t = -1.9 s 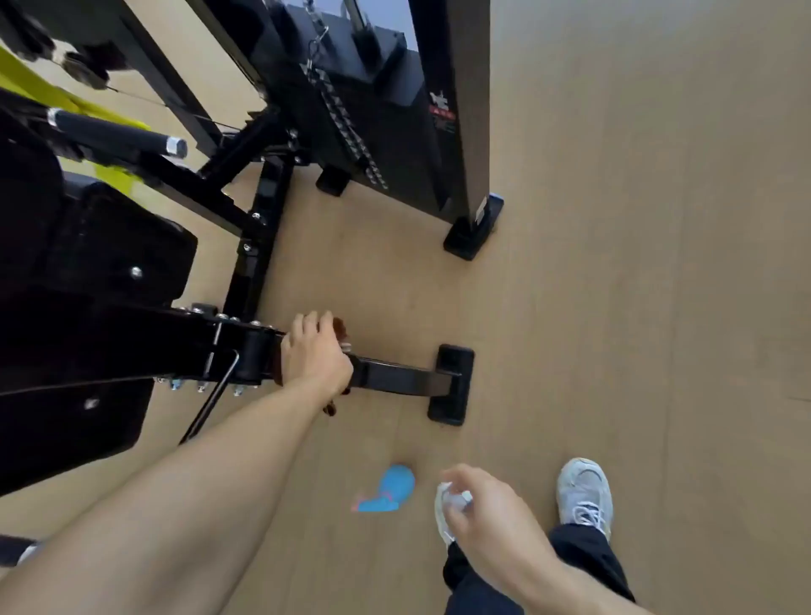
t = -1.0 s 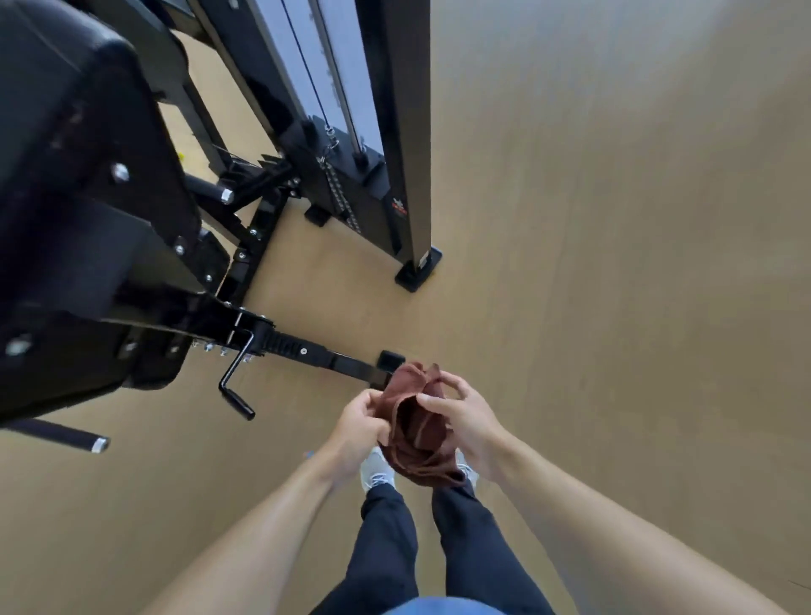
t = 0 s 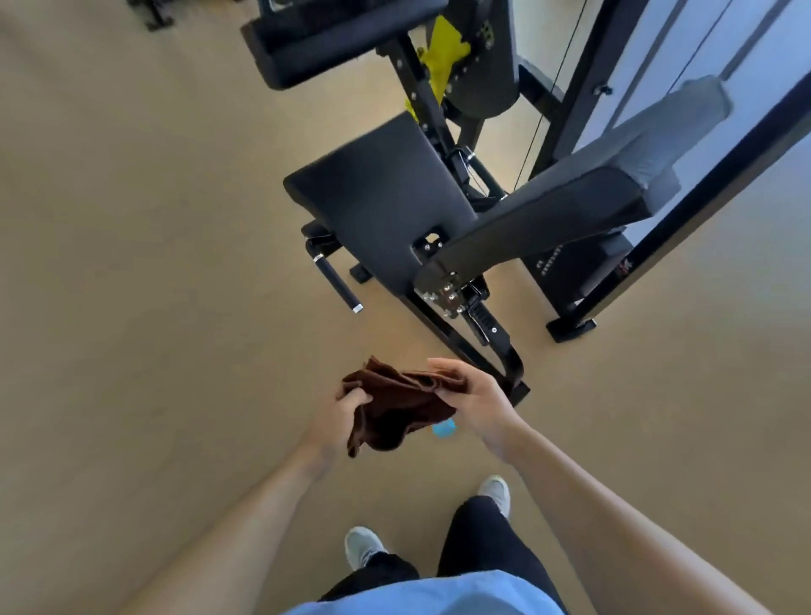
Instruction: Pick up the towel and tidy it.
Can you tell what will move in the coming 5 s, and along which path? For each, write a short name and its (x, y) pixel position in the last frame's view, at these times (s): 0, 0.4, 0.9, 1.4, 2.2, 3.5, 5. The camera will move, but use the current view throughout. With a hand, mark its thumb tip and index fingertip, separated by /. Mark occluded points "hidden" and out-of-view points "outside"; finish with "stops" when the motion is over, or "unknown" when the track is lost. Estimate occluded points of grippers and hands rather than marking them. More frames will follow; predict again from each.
brown towel: (398, 404) (367, 371) (376, 300) (370, 266) (372, 242) (377, 232) (364, 240)
left hand: (371, 393)/(382, 388) (339, 325)/(348, 338) (352, 254)/(363, 262) (386, 237)/(397, 245) (350, 257)/(381, 236) (368, 239)/(382, 245) (355, 192)/(333, 198)
right hand: (436, 392)/(425, 370) (393, 334)/(406, 341) (413, 274)/(411, 282) (391, 262)/(392, 261) (390, 214)/(388, 209) (372, 241)/(370, 244) (397, 252)/(401, 263)

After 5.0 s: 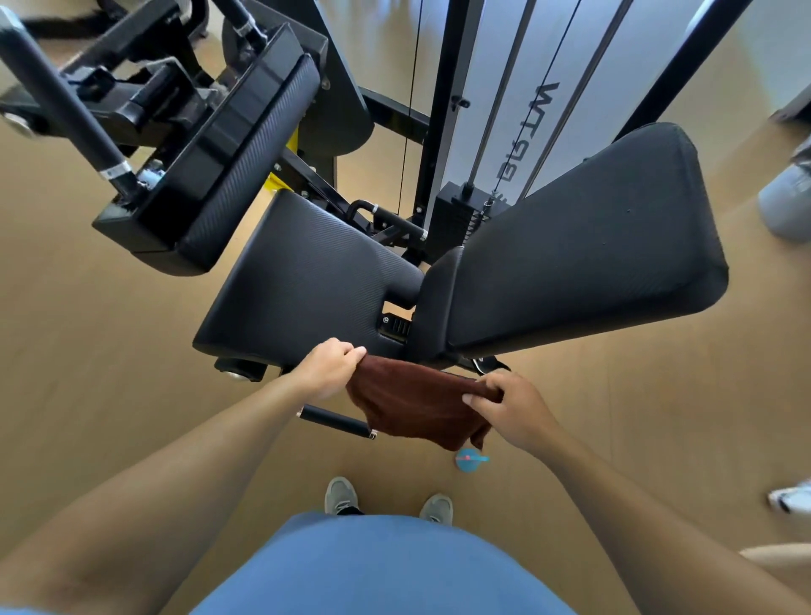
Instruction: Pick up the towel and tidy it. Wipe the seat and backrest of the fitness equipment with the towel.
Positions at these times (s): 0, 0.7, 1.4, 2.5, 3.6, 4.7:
brown towel: (418, 401) (411, 363) (402, 359) (422, 380) (421, 326) (495, 306)
left hand: (363, 347)/(349, 372) (401, 312)/(403, 318) (368, 333)/(376, 319) (364, 313)/(363, 320) (396, 316)/(450, 335) (418, 299)/(425, 301)
right hand: (463, 394)/(477, 405) (436, 326)/(446, 331) (422, 345)/(406, 339) (416, 333)/(417, 333) (422, 364)/(413, 349) (472, 317)/(473, 281)

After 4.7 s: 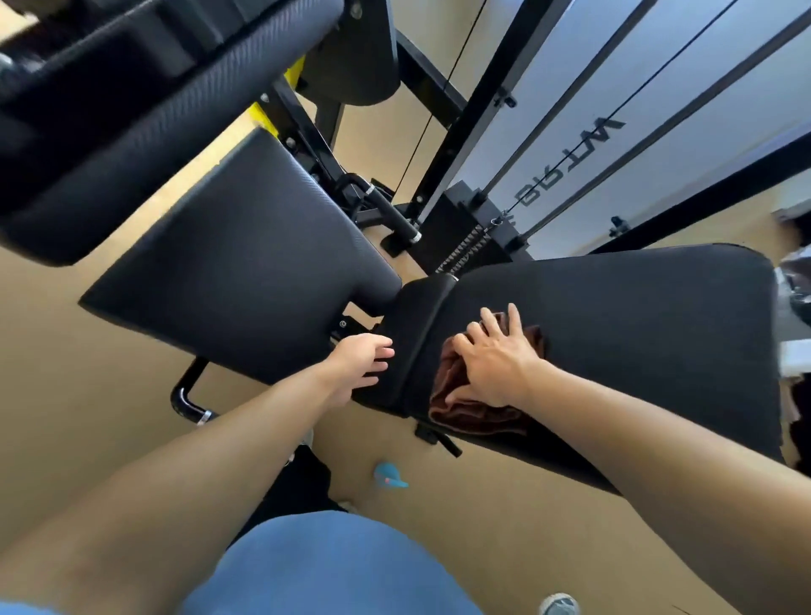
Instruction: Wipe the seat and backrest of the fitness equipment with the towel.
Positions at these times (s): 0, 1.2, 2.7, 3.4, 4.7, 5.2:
brown towel: (471, 384) (456, 291) (374, 367) (367, 386) (385, 413) (467, 432)
left hand: (384, 343)/(392, 344) (360, 322)/(370, 320) (333, 344)/(349, 336) (316, 376)/(329, 363) (318, 483)/(320, 469) (362, 449)/(366, 434)
right hand: (441, 392)/(455, 339) (425, 306)/(429, 288) (365, 374)/(353, 367) (356, 395)/(343, 386) (406, 418)/(390, 415) (483, 461)/(430, 454)

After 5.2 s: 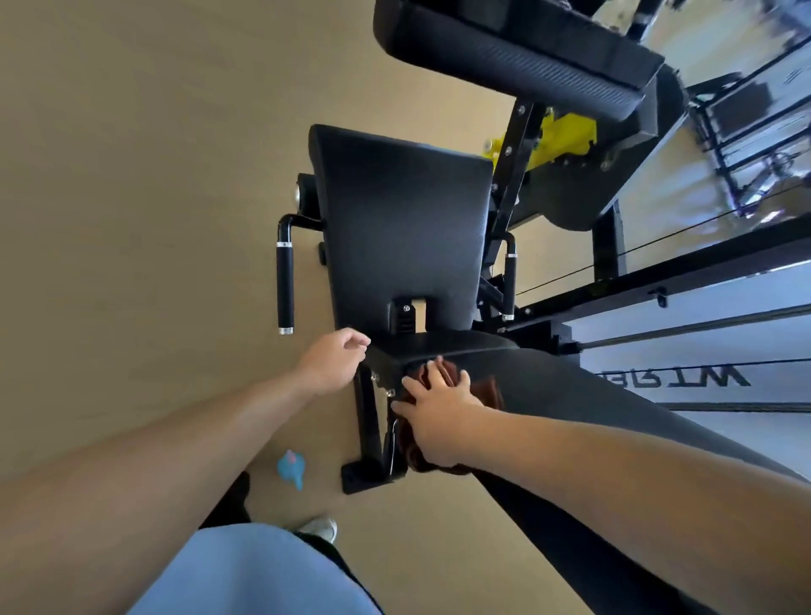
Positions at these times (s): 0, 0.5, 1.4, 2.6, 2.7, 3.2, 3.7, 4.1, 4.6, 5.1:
brown towel: (441, 416) (526, 542) (485, 492) outside outside (810, 515) (724, 440) (527, 353) (601, 449) (645, 487)
left hand: (359, 347)/(370, 345) (427, 417)/(444, 408) (387, 380)/(400, 372) (577, 494)/(524, 421) (602, 480)/(553, 410) (805, 526)/(757, 499) (672, 444)/(639, 429) (528, 376)/(494, 370) (467, 351)/(443, 349) (461, 351)/(444, 346)
right hand: (432, 446)/(396, 405) (536, 564)/(498, 511) (490, 496)/(479, 492) outside/(618, 592) outside/(659, 604) outside/(794, 470) (695, 427)/(684, 430) (531, 354)/(511, 344) (606, 461)/(579, 454) (647, 500)/(627, 498)

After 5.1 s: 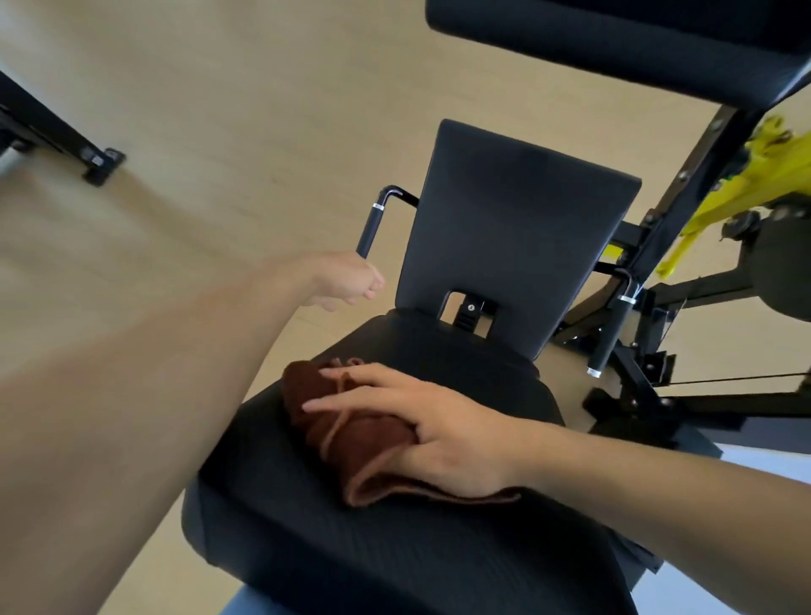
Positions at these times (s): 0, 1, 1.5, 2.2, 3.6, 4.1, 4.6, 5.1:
brown towel: (365, 437) (376, 332) (348, 471) outside (518, 363) (529, 374) (517, 359) (453, 333)
left hand: (372, 282)/(381, 285) (321, 268)/(335, 291) (322, 233)/(354, 256) (410, 516)/(391, 433) (512, 357)/(494, 346) (511, 352)/(494, 342) (493, 341)/(480, 332) (424, 317)/(418, 314)
right hand: (363, 456)/(314, 407) (363, 326)/(352, 325) (336, 483)/(312, 448) outside/(515, 569) (519, 348)/(520, 342) (535, 366)/(527, 359) (521, 354)/(498, 338) (452, 334)/(432, 325)

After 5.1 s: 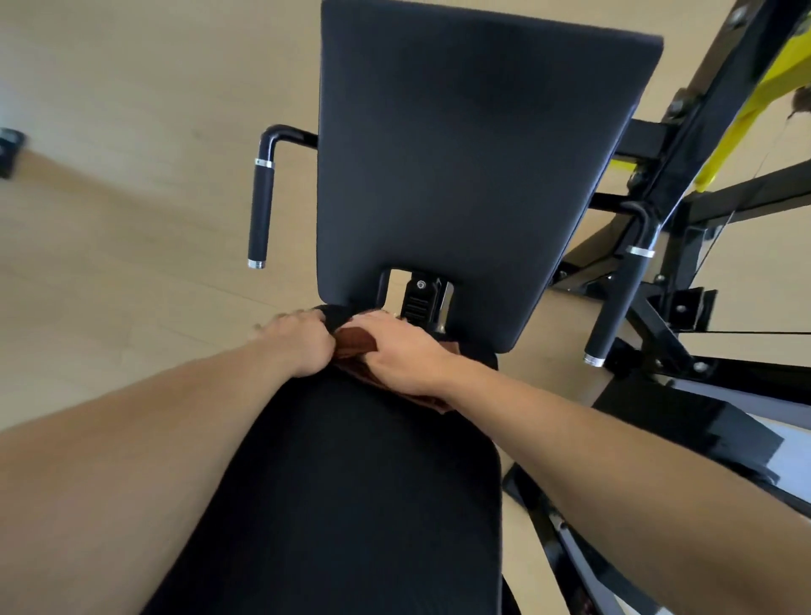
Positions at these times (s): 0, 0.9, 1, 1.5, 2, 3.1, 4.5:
brown towel: (367, 353) (394, 367) (401, 366) (358, 367) (292, 349) (470, 422) outside
left hand: (323, 334)/(325, 323) (248, 315)/(258, 322) (259, 308)/(269, 318) (261, 293)/(285, 313) (245, 276)/(261, 291) (305, 368)/(298, 345) outside
right hand: (364, 356)/(337, 346) (399, 390)/(371, 368) (409, 390)/(380, 361) (353, 382)/(326, 367) (302, 362)/(278, 358) (470, 412)/(428, 409) outside

